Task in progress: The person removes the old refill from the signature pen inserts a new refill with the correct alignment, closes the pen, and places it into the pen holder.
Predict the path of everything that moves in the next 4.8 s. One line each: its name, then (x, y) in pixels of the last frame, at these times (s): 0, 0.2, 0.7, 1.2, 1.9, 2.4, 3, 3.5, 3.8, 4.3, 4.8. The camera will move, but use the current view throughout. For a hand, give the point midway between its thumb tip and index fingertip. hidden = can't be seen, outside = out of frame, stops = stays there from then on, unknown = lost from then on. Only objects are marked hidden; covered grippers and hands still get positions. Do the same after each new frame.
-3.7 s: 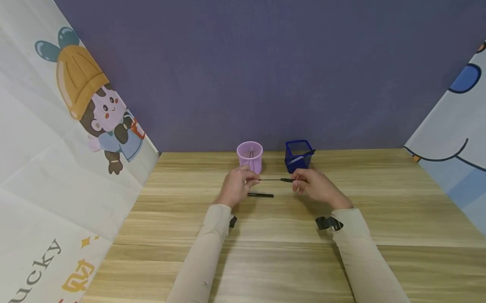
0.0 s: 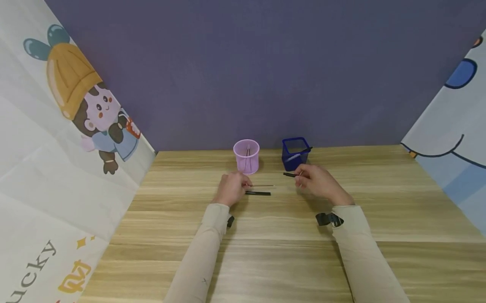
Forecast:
left hand: (254, 187) (252, 187) (251, 187) (250, 187) (250, 182) (247, 175) (244, 159) (246, 147) stops

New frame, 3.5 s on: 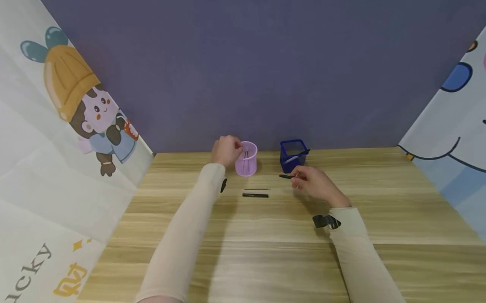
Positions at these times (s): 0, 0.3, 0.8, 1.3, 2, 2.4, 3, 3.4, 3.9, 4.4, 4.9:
thin pen refill: (248, 161) (248, 161) hidden hidden hidden hidden hidden hidden hidden (245, 151) (240, 156)
left hand: (244, 148) (247, 149) (248, 150) (247, 149) (246, 147) (246, 148) (246, 149) (246, 149) (245, 147) (243, 142) (234, 155)

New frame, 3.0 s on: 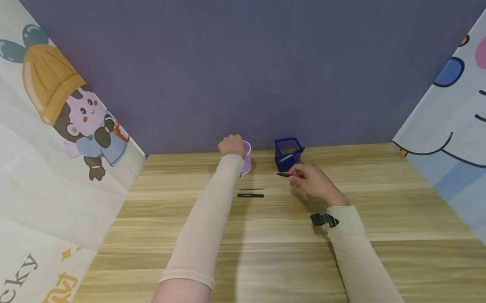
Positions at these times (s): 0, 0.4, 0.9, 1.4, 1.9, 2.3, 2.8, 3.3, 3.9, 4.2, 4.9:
thin pen refill: hidden hidden hidden (239, 151) (234, 156) (232, 163) (237, 171) (241, 176) (246, 177) (248, 178) (250, 180)
left hand: (241, 148) (240, 148) (240, 147) (237, 141) (228, 155) (229, 170) (232, 176) (234, 179) (237, 180) (238, 182) (240, 183)

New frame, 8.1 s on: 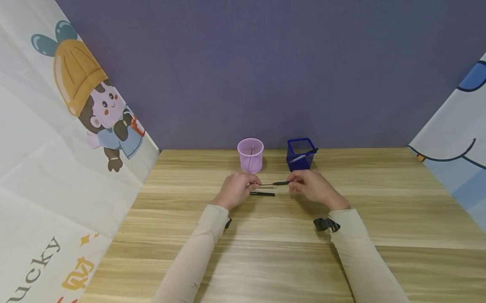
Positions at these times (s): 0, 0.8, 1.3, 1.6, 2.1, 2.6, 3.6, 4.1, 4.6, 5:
thin pen refill: (270, 183) (274, 184) (275, 185) (275, 186) (276, 187) (280, 183) (281, 182) (283, 181) stops
black pen barrel: (262, 194) (262, 194) (262, 194) (262, 194) (262, 194) (262, 194) (262, 194) (259, 188) (254, 183) (254, 181)
left hand: (262, 187) (265, 188) (265, 187) (266, 188) (265, 187) (260, 192) (256, 196) (253, 190) (249, 185) (248, 183)

